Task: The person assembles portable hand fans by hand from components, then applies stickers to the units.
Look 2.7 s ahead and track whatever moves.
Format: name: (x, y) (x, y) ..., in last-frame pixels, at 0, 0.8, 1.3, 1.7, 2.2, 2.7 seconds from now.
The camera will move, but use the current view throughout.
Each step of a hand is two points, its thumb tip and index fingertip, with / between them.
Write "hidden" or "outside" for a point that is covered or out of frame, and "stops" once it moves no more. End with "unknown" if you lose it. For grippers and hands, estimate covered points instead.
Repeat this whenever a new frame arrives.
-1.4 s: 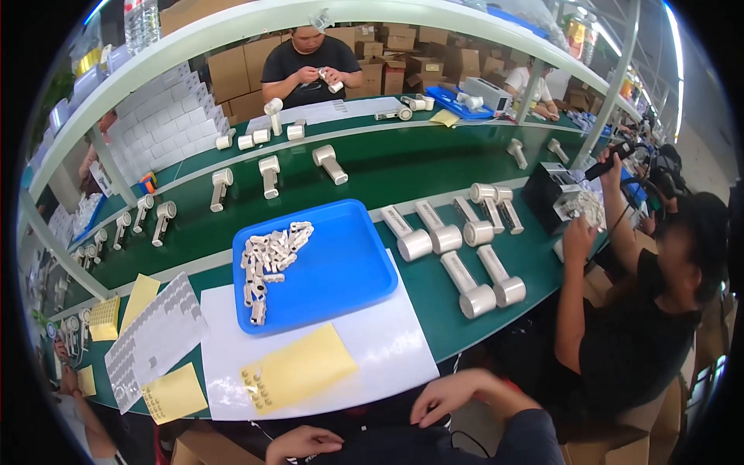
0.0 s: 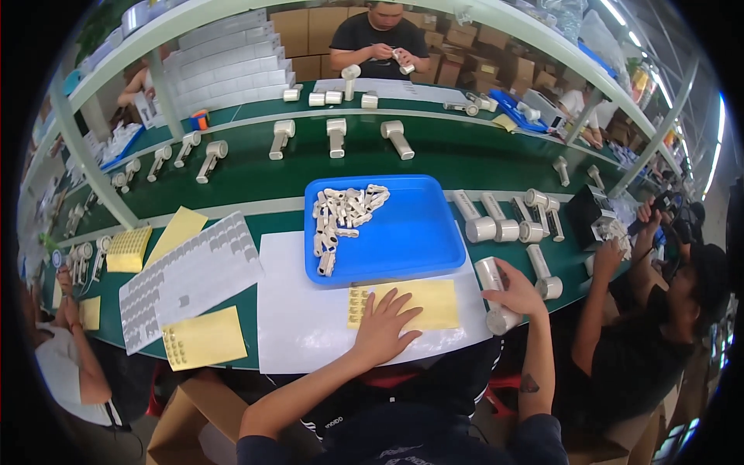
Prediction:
white portable hand fan: (495, 298) (488, 291) (472, 311) (448, 311) (399, 335) (411, 325)
left hand: (419, 332)/(419, 309) (418, 338)/(418, 311) (343, 284)/(340, 266) (323, 285)/(314, 266) (395, 360)/(395, 322) (404, 348)/(406, 312)
right hand: (483, 296)/(493, 259) (475, 280)/(486, 252) (476, 285)/(491, 261) (474, 299)/(474, 283) (418, 273)/(425, 271) (353, 235)/(351, 224)

